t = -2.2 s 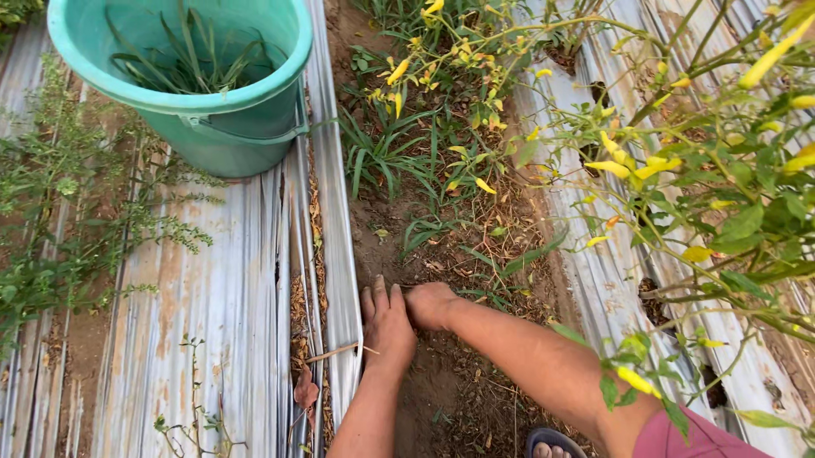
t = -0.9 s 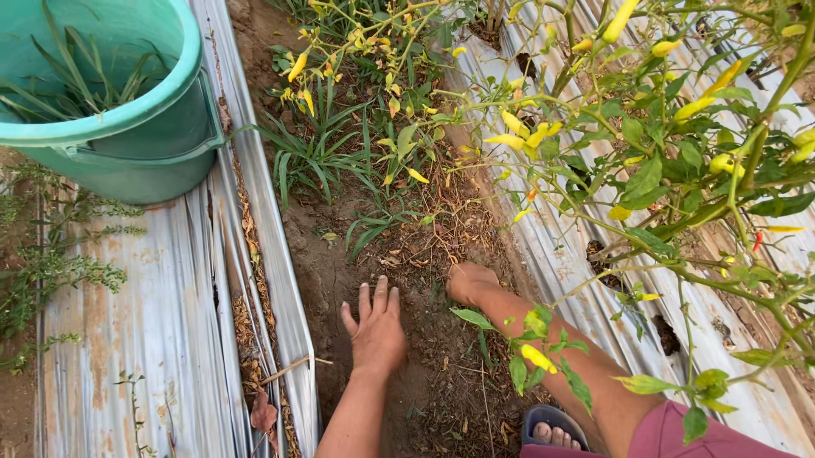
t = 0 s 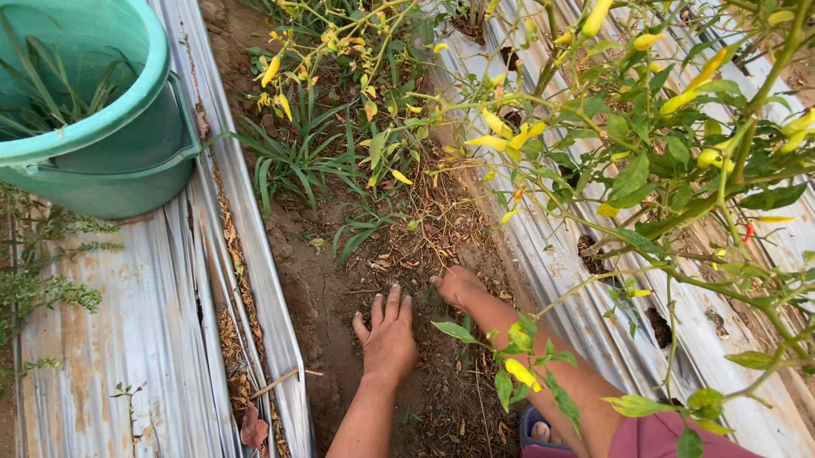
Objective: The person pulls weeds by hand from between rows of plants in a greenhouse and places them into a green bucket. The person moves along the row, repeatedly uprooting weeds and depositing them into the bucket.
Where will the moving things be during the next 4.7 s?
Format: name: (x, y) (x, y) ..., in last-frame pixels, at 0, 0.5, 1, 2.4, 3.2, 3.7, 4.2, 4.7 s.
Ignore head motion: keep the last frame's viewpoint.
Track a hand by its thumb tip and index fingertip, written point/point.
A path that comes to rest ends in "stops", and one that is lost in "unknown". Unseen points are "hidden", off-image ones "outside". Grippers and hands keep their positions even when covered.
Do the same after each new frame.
bunch of grassy weeds: (363, 229) (363, 229) (363, 229) (363, 229) (364, 204) (360, 219) (354, 236) (244, 175)
left hand: (389, 340)/(403, 296) (389, 340)/(399, 295) (385, 342)/(396, 294) (373, 301)/(361, 266) (358, 282)/(348, 245) (284, 291)/(268, 253) (288, 291)/(278, 254) (296, 270)/(274, 244)
right hand: (431, 278)/(449, 289) (441, 277)/(450, 283) (447, 272)/(452, 283) (381, 276)/(379, 266) (362, 228)/(360, 226) (344, 236)/(342, 230) (330, 252)/(319, 247) (256, 100)/(261, 98)

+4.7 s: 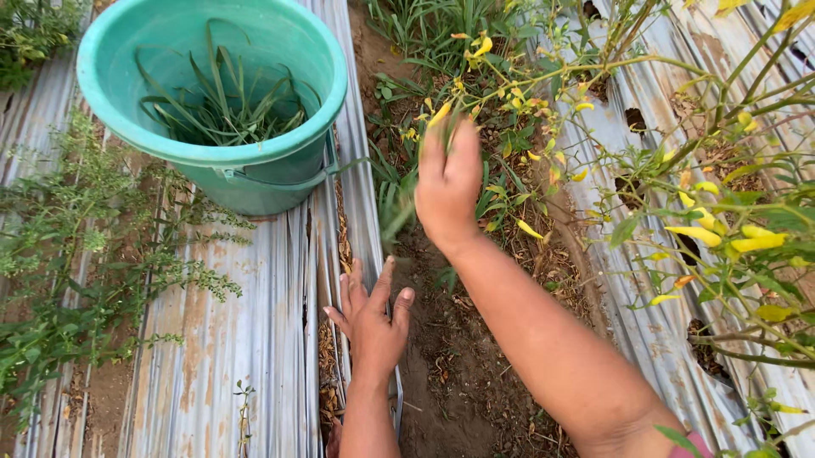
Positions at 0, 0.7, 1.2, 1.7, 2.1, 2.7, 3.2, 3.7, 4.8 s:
green plastic bucket: (219, 99) (219, 99) (219, 99) (245, 106) (275, 4) (434, 14) (438, 35) stops
bunch of grassy weeds: (405, 204) (433, 54) stops
left hand: (411, 291)/(392, 261) (381, 307)/(350, 279) (342, 314)/(310, 280) (336, 285)/(299, 253) (334, 243)/(302, 214) (356, 192)/(327, 160) (336, 240)/(281, 213) (346, 252)/(289, 228) (348, 278)/(291, 248)
right hand: (432, 136)/(433, 133) (372, 170)/(389, 144) (414, 195)/(415, 184) (333, 121)/(347, 144) (372, 54)/(374, 64) (469, 44)/(469, 56) (400, 124)/(419, 124) (395, 157)/(407, 139) (323, 228)/(319, 209)

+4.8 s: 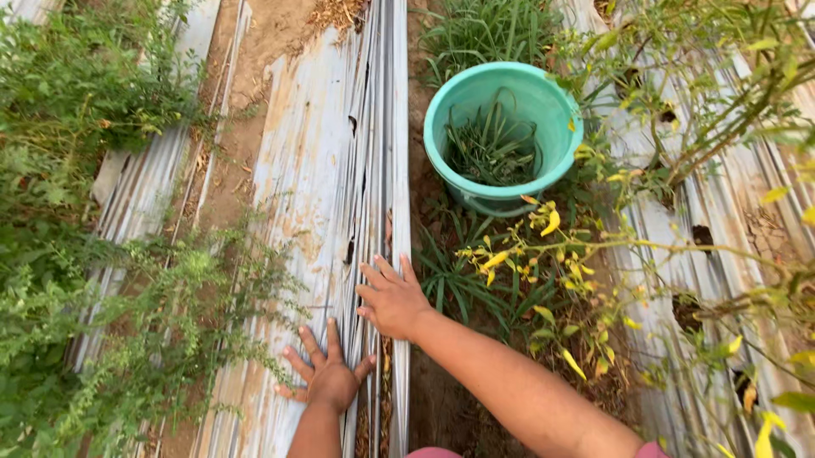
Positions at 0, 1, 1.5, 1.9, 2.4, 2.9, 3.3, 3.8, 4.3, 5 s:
handful of small weeds: (484, 354) (484, 354) (484, 354) (484, 354) (510, 341) (512, 346) (506, 344) (516, 348) (498, 353) (530, 334)
left hand: (376, 359)/(327, 320) (379, 383)/(336, 335) (480, 373)/(481, 331) (464, 359)/(466, 321) (467, 375)/(482, 338) (467, 376)/(481, 342) (465, 379)/(479, 343) (462, 375)/(478, 337) (462, 372)/(474, 332) (460, 371)/(472, 326)
right hand: (362, 313)/(361, 291) (433, 362)/(433, 331) (499, 340)/(496, 321) (472, 374)/(469, 358) (509, 346)/(513, 341) (509, 355)/(509, 350) (501, 345)/(506, 347) (505, 342)/(507, 346) (491, 351)/(494, 348) (531, 337)/(535, 320)

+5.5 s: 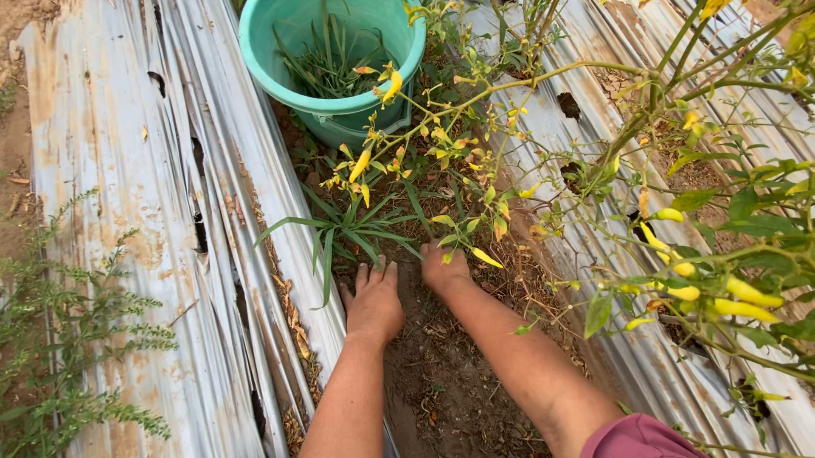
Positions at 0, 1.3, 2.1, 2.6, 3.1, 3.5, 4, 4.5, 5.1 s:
handful of small weeds: (430, 252) (397, 255) outside hidden hidden hidden hidden hidden hidden
large long-bladed grass clump: (341, 229) (341, 229) (341, 229) (341, 229) (344, 219) (350, 218) (356, 223) (357, 222) (347, 210)
left hand: (381, 306)/(390, 261) (343, 276)/(327, 255) (293, 245)/(269, 208) (306, 276)/(297, 225) (298, 273)/(282, 227) (305, 274)/(285, 222) (300, 282)/(288, 226) stops
right hand: (433, 261)/(432, 251) (389, 260)/(406, 265) (280, 20)/outside (307, 195)/(301, 192) (313, 252)/(318, 240) (336, 251)/(323, 222) (334, 245)/(336, 242) (325, 236)/(343, 246) (338, 246)/(323, 241)

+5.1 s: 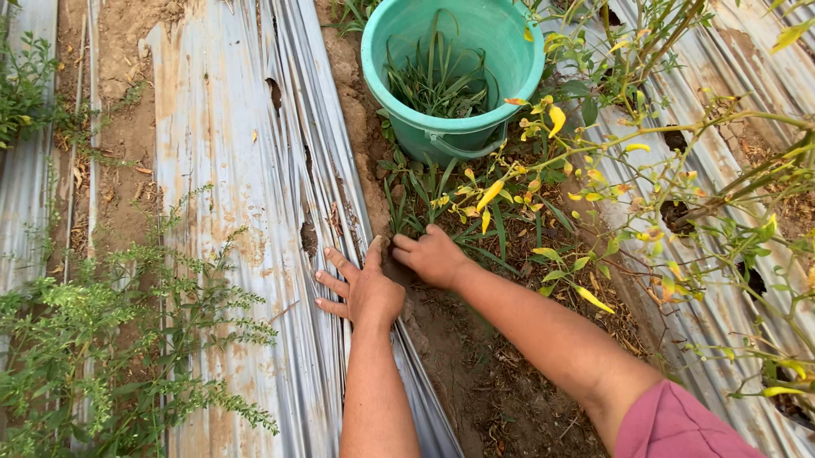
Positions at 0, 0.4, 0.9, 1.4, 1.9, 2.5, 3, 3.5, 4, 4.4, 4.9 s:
large long-bladed grass clump: (427, 226) (429, 228) (428, 246) (438, 251) (434, 247) (430, 254) (426, 245) (425, 249) (428, 252) stops
right hand: (413, 262)/(398, 254) (407, 254)/(408, 254) (405, 252)/(412, 262) (415, 267)/(407, 267) (410, 262)/(411, 256) (407, 272)/(411, 270) (395, 248)/(403, 262) (395, 258)/(404, 266) (397, 259)/(406, 271) (398, 261)/(406, 269) (404, 261)/(413, 272)

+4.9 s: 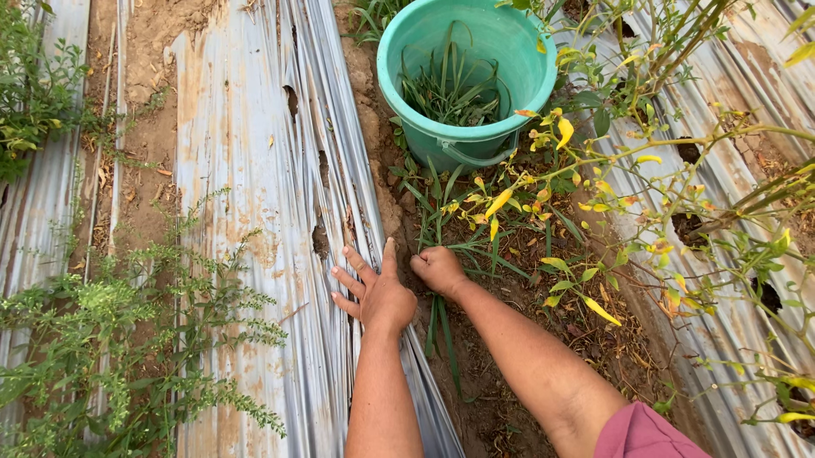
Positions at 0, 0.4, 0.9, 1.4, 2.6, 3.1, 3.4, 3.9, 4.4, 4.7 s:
large long-bladed grass clump: (441, 254) (442, 251) (443, 240) (448, 245) (486, 250) (446, 274) (424, 226) (432, 211) (490, 242) (500, 254)
left hand: (392, 305)/(387, 241) (394, 303)/(387, 241) (405, 273)/(383, 226) (398, 265)/(377, 216) (406, 298)/(406, 246) (405, 298)/(407, 246) (409, 298)/(406, 247) (411, 297)/(408, 249) (403, 302)/(409, 249) (404, 302)/(409, 248)
right hand: (413, 261)/(422, 273) (432, 250)/(441, 267) (426, 220)/(433, 221) (439, 102)/(451, 81) (444, 258)/(442, 253) (444, 247)/(440, 256) (448, 222)/(430, 237) (447, 262)/(431, 259) (451, 255)/(450, 252) (444, 256)/(448, 254)

